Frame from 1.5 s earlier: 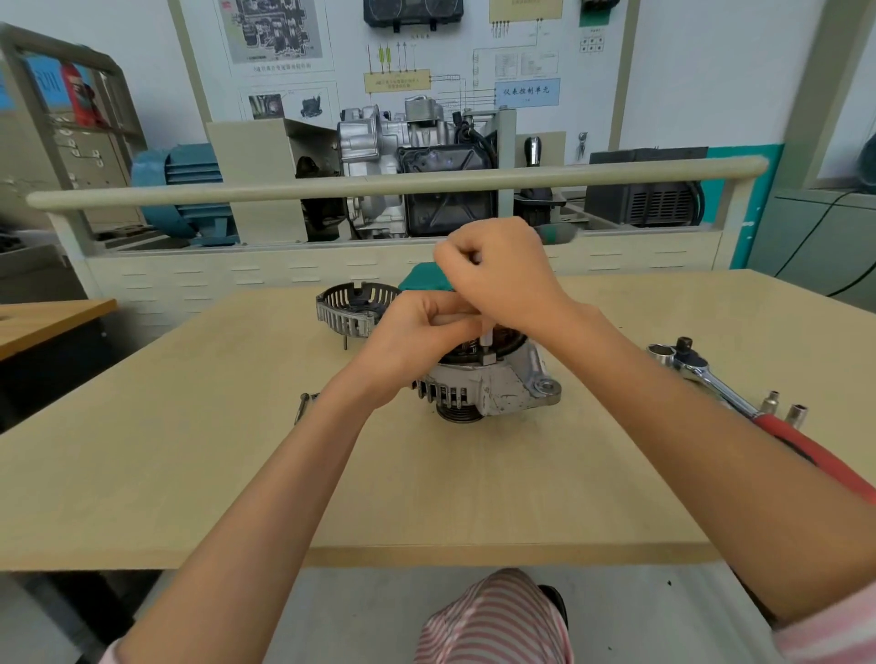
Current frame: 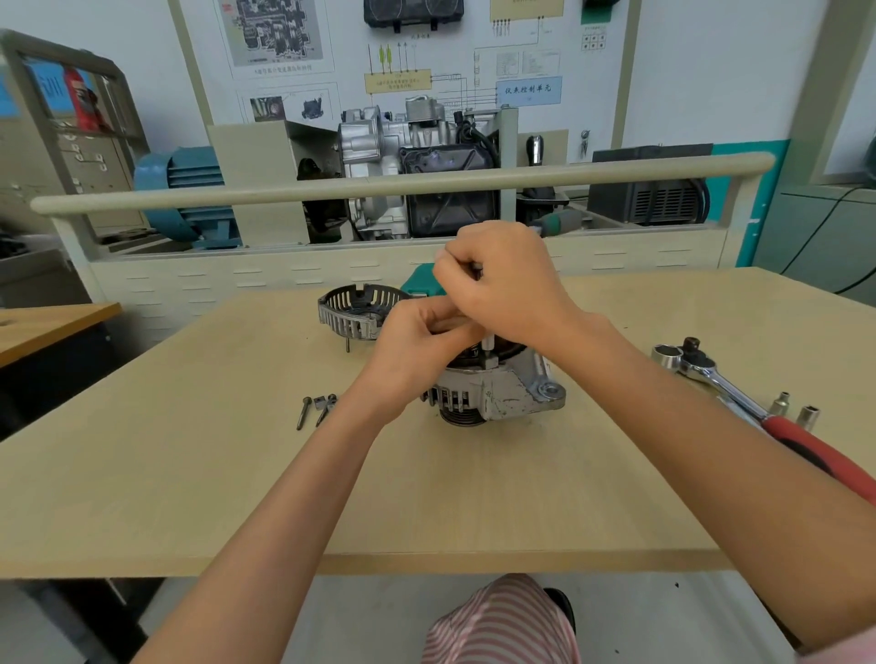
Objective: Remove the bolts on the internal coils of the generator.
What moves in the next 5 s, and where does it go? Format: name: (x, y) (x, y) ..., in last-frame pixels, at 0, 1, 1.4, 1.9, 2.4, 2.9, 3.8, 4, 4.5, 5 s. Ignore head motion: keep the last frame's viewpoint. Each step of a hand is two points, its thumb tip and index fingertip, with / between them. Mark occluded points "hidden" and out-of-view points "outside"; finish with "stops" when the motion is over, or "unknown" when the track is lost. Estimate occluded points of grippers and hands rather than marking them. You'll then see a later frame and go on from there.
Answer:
ratchet wrench with green and gray handle: (517, 242) (570, 249) (549, 237) (508, 240) (520, 240) (552, 239) (544, 238) (562, 244) (564, 242) (555, 239)
left hand: (488, 324)/(502, 313) (482, 329)/(497, 325) (485, 328)/(493, 333) (491, 325)/(505, 317) (489, 327)/(503, 323) (481, 331)/(489, 344) (482, 331)/(492, 339) (475, 330)/(475, 343) (477, 331)/(481, 346) (483, 330)/(493, 337)
right hand: (440, 251)/(475, 286) (445, 239)/(476, 275) (437, 245)/(471, 279) stops

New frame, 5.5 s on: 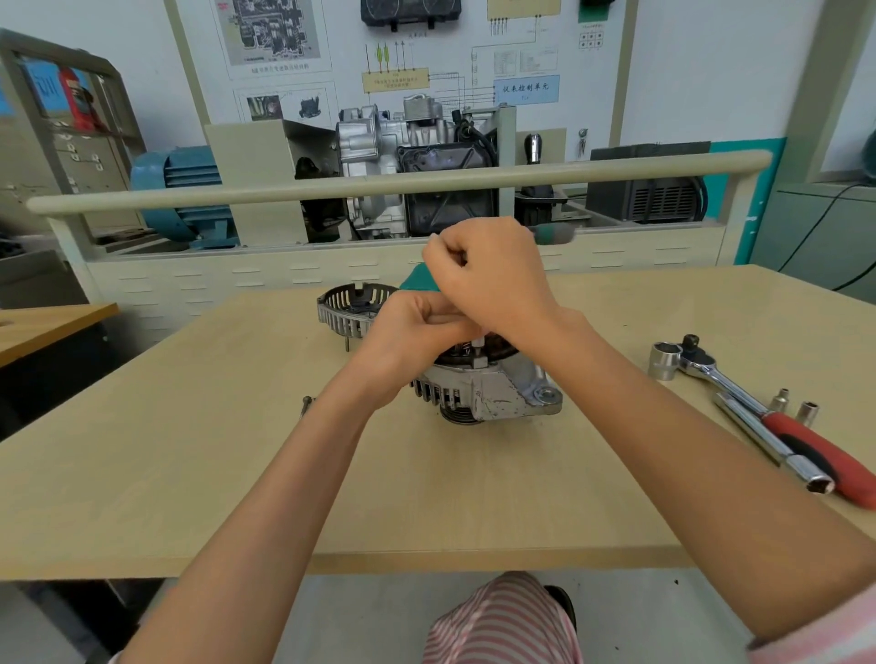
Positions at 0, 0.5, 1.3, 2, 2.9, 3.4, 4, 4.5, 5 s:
ratchet wrench with green and gray handle: (517, 242) (488, 245) (569, 245) (542, 238) (508, 239) (507, 241) (475, 250) (512, 239) (476, 246)
left hand: (483, 329)/(498, 322) (487, 326)/(499, 313) (481, 327)/(495, 321) (490, 327)/(503, 323) (485, 324)/(500, 321) (484, 311)/(504, 305) (486, 315)/(501, 301) (494, 326)/(505, 304) (497, 319)/(513, 305)
right hand: (431, 233)/(459, 273) (423, 241)/(466, 270) (450, 231)/(468, 261) (438, 238)/(470, 274) (428, 241)/(463, 276) (462, 225)/(442, 204) (458, 244)/(450, 238) (508, 239)/(507, 223) (452, 247)/(427, 237)

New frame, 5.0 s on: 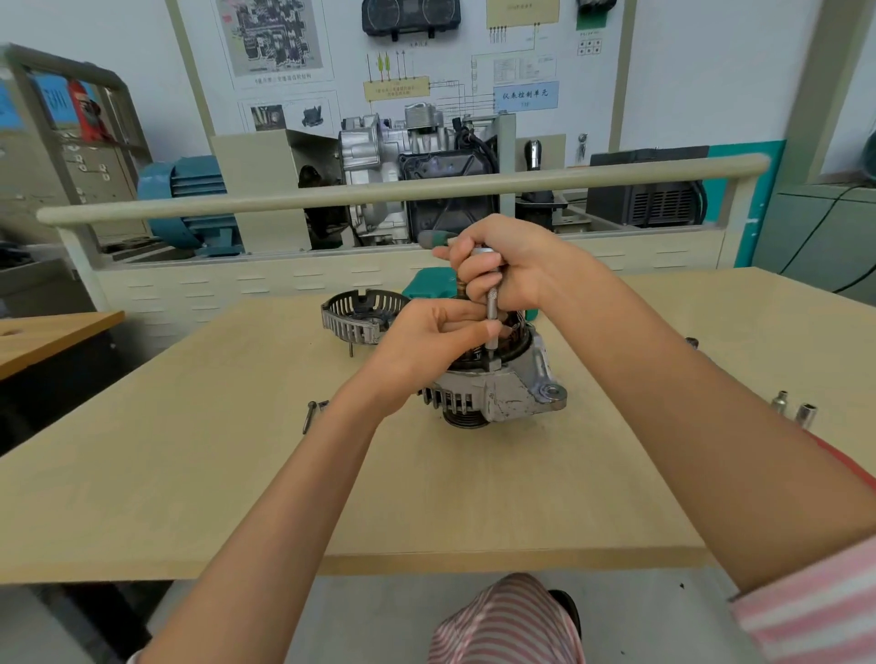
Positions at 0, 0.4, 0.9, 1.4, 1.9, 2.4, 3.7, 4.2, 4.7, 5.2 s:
ratchet wrench with green and gray handle: (476, 253) (493, 250) (460, 254) (485, 250) (479, 253) (459, 257) (464, 256) (478, 255) (510, 244) (481, 252)
left hand: (498, 325)/(513, 311) (496, 330)/(505, 305) (495, 326)/(507, 313) (495, 328)/(507, 312) (499, 328)/(505, 307) (500, 330)/(505, 327) (501, 330)/(504, 326) (497, 330)/(496, 327) (491, 330)/(503, 317) (502, 327)/(507, 316)
right hand: (453, 255)/(428, 245) (487, 249)/(477, 236) (432, 256)/(406, 260) (481, 252)/(472, 236) (468, 249)/(456, 240) (430, 251)/(408, 260) (438, 255)/(411, 255) (469, 250)/(451, 238) (500, 242)/(490, 233) (461, 244)/(442, 240)

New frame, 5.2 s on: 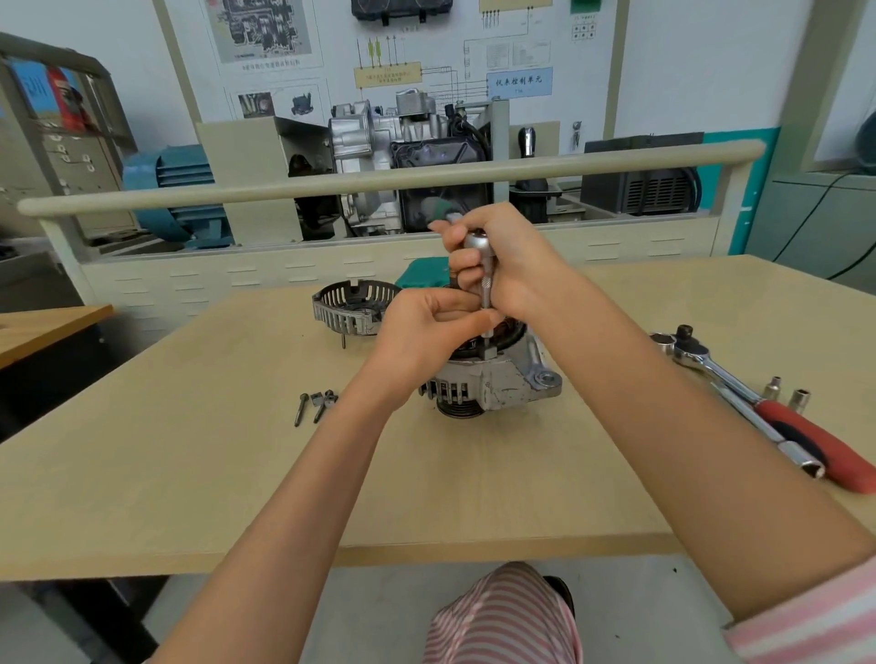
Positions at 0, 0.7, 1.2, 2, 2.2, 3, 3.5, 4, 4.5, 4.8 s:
ratchet wrench with green and gray handle: (474, 238) (489, 238) (469, 240) (519, 227) (467, 242) (473, 242) (470, 240) (473, 241) (481, 240) (504, 231)
left hand: (496, 315)/(500, 303) (491, 317)/(498, 304) (494, 314)/(501, 305) (482, 317)/(495, 308) (494, 313)/(493, 323) (490, 310)/(500, 310) (494, 307)/(506, 300) stops
right hand: (453, 230)/(433, 226) (483, 235)/(478, 221) (445, 235)/(424, 235) (496, 229)/(498, 213) (440, 233)/(420, 238) (453, 233)/(437, 228) (449, 232)/(434, 227) (463, 233)/(443, 227) (465, 234)/(448, 231) (491, 233)/(487, 216)

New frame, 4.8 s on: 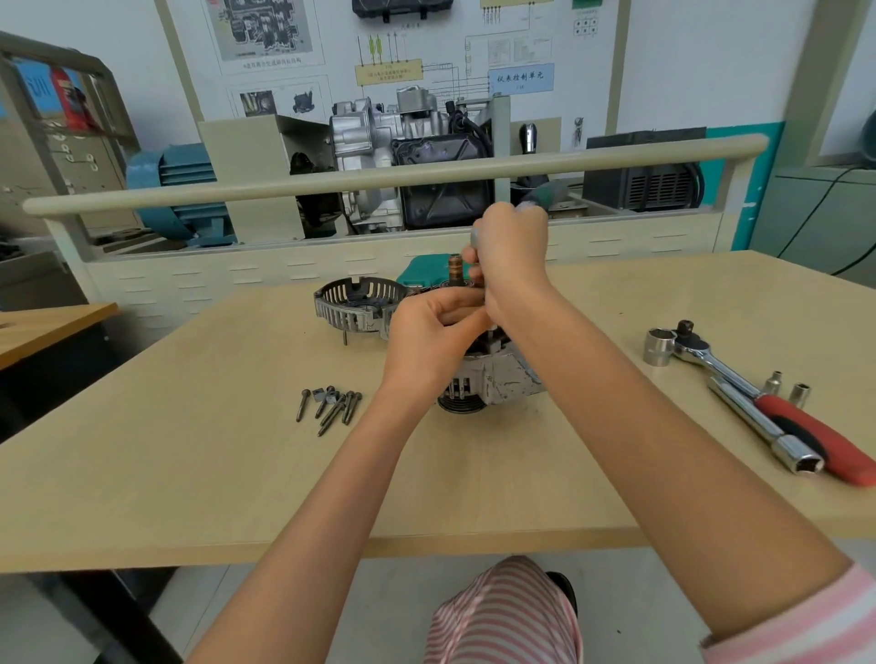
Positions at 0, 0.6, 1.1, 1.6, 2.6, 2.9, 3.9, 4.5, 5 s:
ratchet wrench with green and gray handle: (502, 226) (484, 235) (480, 237) (479, 233) (481, 234) (472, 234) (470, 235) (476, 234) (481, 234)
right hand: (490, 229)/(486, 212) (481, 230)/(468, 218) (469, 227)/(451, 221) (460, 224)/(440, 221) (480, 227)/(471, 215) (442, 226)/(420, 230) (459, 228)/(440, 226) (454, 227)/(434, 226) (461, 222)/(443, 222)

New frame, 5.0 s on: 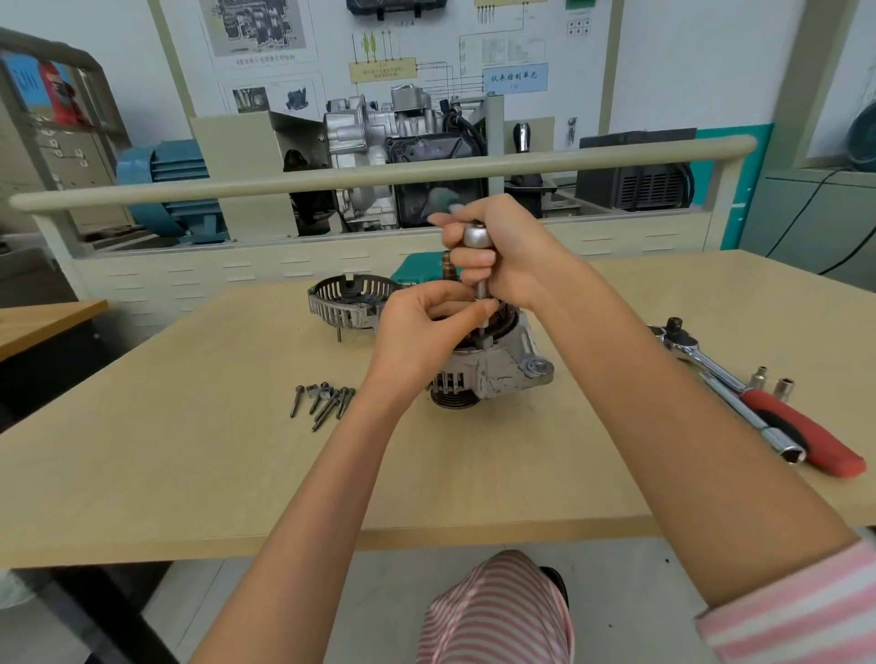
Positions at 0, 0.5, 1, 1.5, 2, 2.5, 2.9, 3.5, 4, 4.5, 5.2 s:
ratchet wrench with green and gray handle: (474, 231) (471, 233) (482, 227) (492, 220) (509, 214) (506, 214) (485, 220) (502, 221) (499, 220) (519, 218) (468, 230)
right hand: (455, 219)/(437, 219) (465, 225)/(442, 218) (477, 222)/(466, 213) (487, 217)/(474, 214) (492, 215)/(486, 210) (487, 217)/(488, 215) (482, 213)/(479, 204) (493, 223)/(493, 209) (489, 220)/(487, 207) (506, 217)/(503, 209) (449, 219)/(424, 222)

